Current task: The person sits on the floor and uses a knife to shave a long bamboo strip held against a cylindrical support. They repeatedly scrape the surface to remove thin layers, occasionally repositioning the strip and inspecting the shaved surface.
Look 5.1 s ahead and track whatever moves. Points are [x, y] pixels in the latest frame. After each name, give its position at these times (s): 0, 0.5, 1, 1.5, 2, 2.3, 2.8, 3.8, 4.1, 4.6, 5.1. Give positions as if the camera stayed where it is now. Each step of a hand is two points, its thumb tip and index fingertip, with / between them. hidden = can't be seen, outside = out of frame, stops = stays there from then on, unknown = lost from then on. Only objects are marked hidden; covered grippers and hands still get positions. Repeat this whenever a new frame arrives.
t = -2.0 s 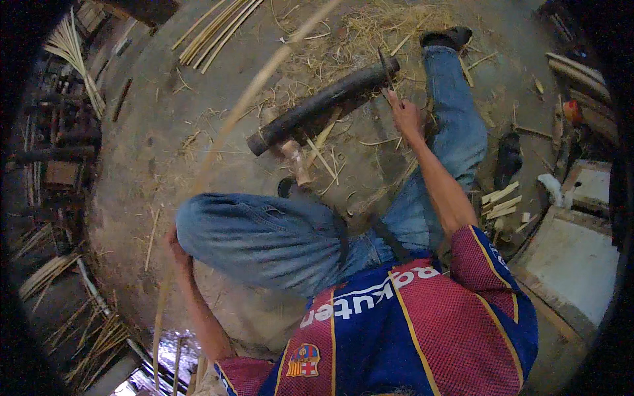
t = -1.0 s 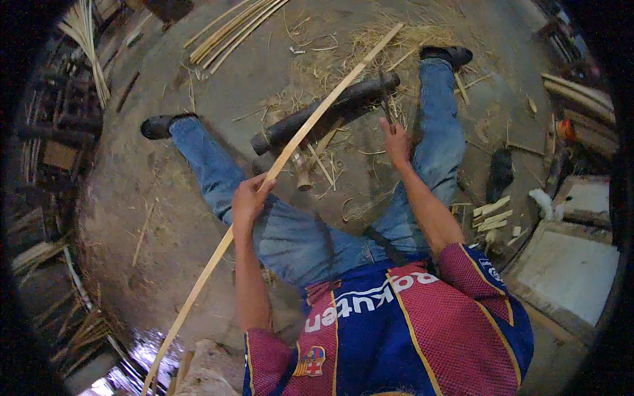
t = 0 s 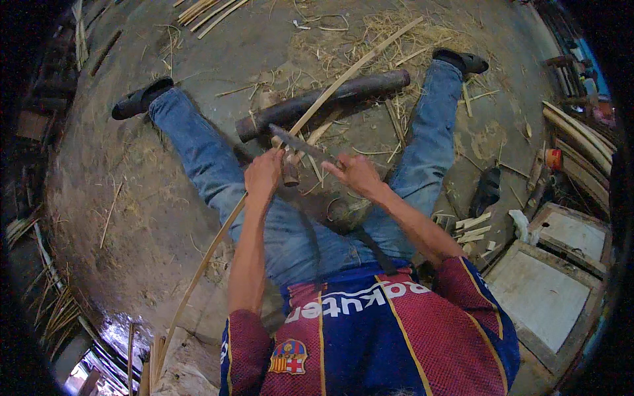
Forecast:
long bamboo strip: [267, 165] [261, 174] [259, 174] [258, 175] [260, 172] [251, 184] [229, 218] [275, 180] [266, 181] [261, 186] [259, 186]
knife with wooden handle: [315, 152] [392, 90] [307, 164] [313, 161] [372, 109] [349, 112] [388, 99] [338, 151] [350, 122] [362, 117] [344, 118]
left hand: [281, 151]/[276, 156] [275, 166]/[273, 164] [274, 162]/[270, 153] [272, 162]/[270, 155] [273, 162]/[271, 155] [268, 168]/[267, 164] [278, 174]/[274, 170] [310, 148]/[302, 145] [288, 158]/[287, 163] [285, 162]/[281, 161] [274, 172]/[273, 165]
right hand: [328, 167]/[347, 168] [389, 97]/[395, 116] [321, 177]/[338, 178] [334, 158]/[348, 167] [366, 124]/[376, 137] [364, 121]/[374, 126] [397, 119]/[395, 106] [347, 157]/[360, 165] [350, 143]/[363, 151] [360, 130]/[371, 141] [369, 117]/[382, 127]

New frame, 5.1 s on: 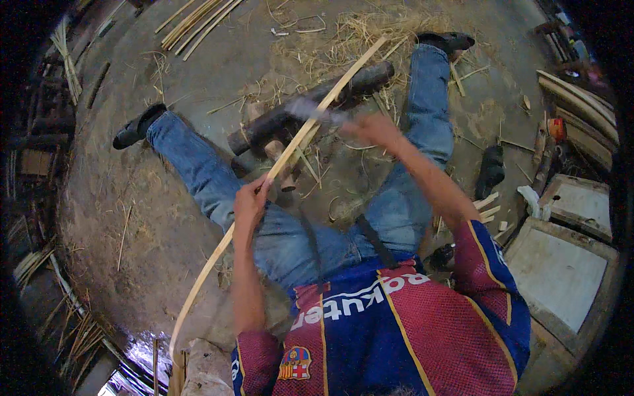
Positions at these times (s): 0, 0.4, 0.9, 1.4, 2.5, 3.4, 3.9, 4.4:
knife with wooden handle: [333, 118] [397, 75] [337, 124] [324, 145] [348, 104] [351, 111] [339, 126] [337, 125]
left hand: [269, 180]/[268, 173] [270, 179]/[269, 173] [287, 163]/[280, 166] [286, 162]/[279, 167] [276, 171]/[270, 178] stops
right hand: [358, 113]/[373, 122] [389, 86]/[399, 103] [338, 141]/[352, 143] [342, 134]/[359, 136] [355, 117]/[362, 124] [348, 133]/[354, 141] [337, 149]/[341, 154] [344, 150]/[352, 140]

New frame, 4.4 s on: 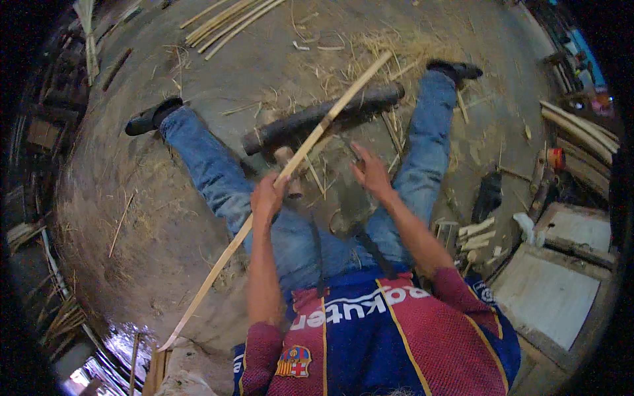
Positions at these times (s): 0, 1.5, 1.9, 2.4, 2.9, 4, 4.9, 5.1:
long bamboo strip: [263, 204] [272, 196] [271, 193] [262, 199] stops
knife with wooden handle: [347, 142] [352, 129] [365, 113] [367, 123] [352, 126] [356, 130] [385, 114] [374, 117]
left hand: [286, 179]/[279, 181] [291, 176]/[284, 178] [289, 178]/[286, 166] [256, 211]/[253, 193] [301, 161]/[292, 145] [284, 172]/[284, 164] [281, 176]/[281, 168] [282, 178]/[281, 171]
right hand: [351, 166]/[359, 157] [353, 147]/[365, 154] [370, 125]/[381, 139] [370, 134]/[377, 148] [358, 140]/[366, 157] [360, 143]/[373, 150] [387, 122]/[394, 136] [381, 126]/[393, 140]

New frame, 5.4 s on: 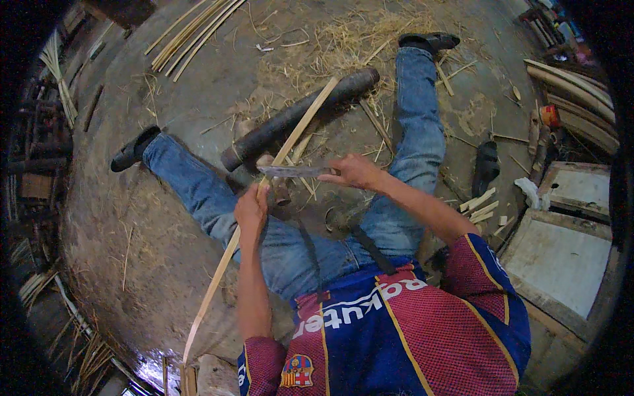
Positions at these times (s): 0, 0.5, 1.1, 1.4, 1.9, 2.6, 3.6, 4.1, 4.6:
knife with wooden handle: [310, 172] [349, 108] [355, 97] [347, 107] [371, 91] [357, 109] [325, 148] [308, 171] [313, 117]
left hand: [266, 187]/[261, 191] [268, 186]/[263, 190] [268, 186]/[264, 188] [268, 186]/[262, 192] [269, 189]/[265, 194] [270, 186]/[265, 183] [270, 188]/[264, 184] [271, 188]/[264, 181] [260, 206]/[246, 192]
right hand: [325, 171]/[342, 167] [347, 123]/[361, 130] [351, 118]/[365, 125] [349, 116]/[367, 130] [361, 110]/[373, 117] [358, 119]/[362, 133] [332, 157]/[339, 166] [321, 173]/[332, 183] [300, 129]/[308, 133]

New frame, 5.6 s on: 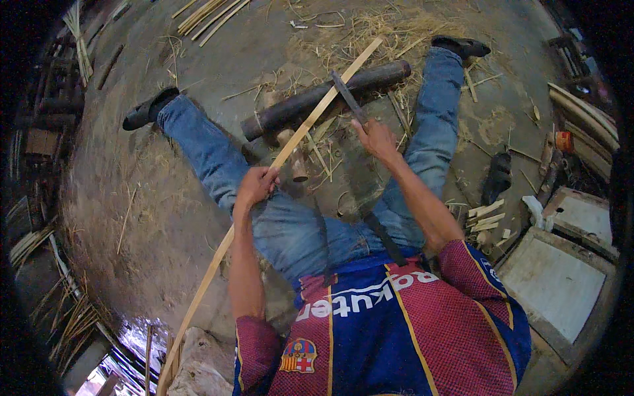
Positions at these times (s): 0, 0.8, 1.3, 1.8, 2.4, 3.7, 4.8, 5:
knife with wooden handle: [355, 109] [328, 146] [339, 130] [359, 107] [348, 119] [346, 121] [367, 90] [378, 100]
left hand: [276, 167]/[276, 181] [281, 163]/[279, 176] [281, 168]/[282, 161] [271, 184]/[262, 171] [295, 149]/[292, 169] [290, 159]/[288, 181] [290, 161]/[290, 180] [290, 163]/[289, 174]
right hand: [354, 127]/[367, 129] [348, 140]/[360, 147] [357, 124]/[370, 133] [363, 117]/[374, 133] [352, 136]/[365, 153] [359, 128]/[375, 129] [381, 100]/[392, 107] [377, 110]/[379, 119]

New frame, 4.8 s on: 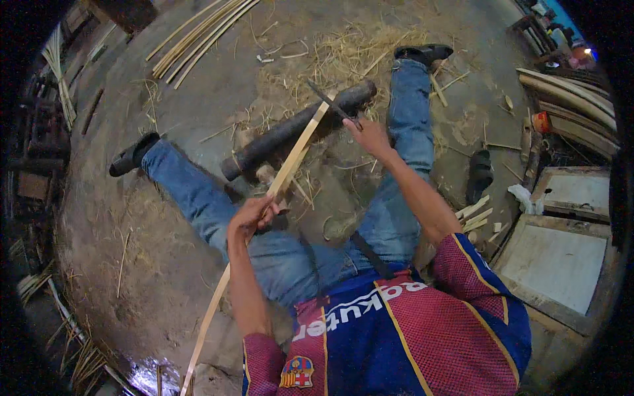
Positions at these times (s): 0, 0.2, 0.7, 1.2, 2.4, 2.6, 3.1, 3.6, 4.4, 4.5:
knife with wooden handle: [339, 111] [351, 119] [324, 142] [327, 151] [304, 141] [319, 114] [340, 123] [321, 151] [330, 141] [321, 158]
left hand: [272, 191]/[274, 209] [272, 193]/[272, 203] [275, 193]/[268, 199] [275, 193]/[267, 200] [270, 194]/[262, 196] [251, 222]/[242, 218] [265, 190]/[262, 201] stops
right hand: [353, 119]/[366, 125] [350, 130]/[353, 138] [334, 148]/[342, 165] [335, 157]/[338, 175] [293, 152]/[301, 158] [306, 123]/[312, 127] [343, 130]/[345, 148] [330, 151]/[339, 165] [329, 161]/[339, 177] [329, 162]/[339, 177]

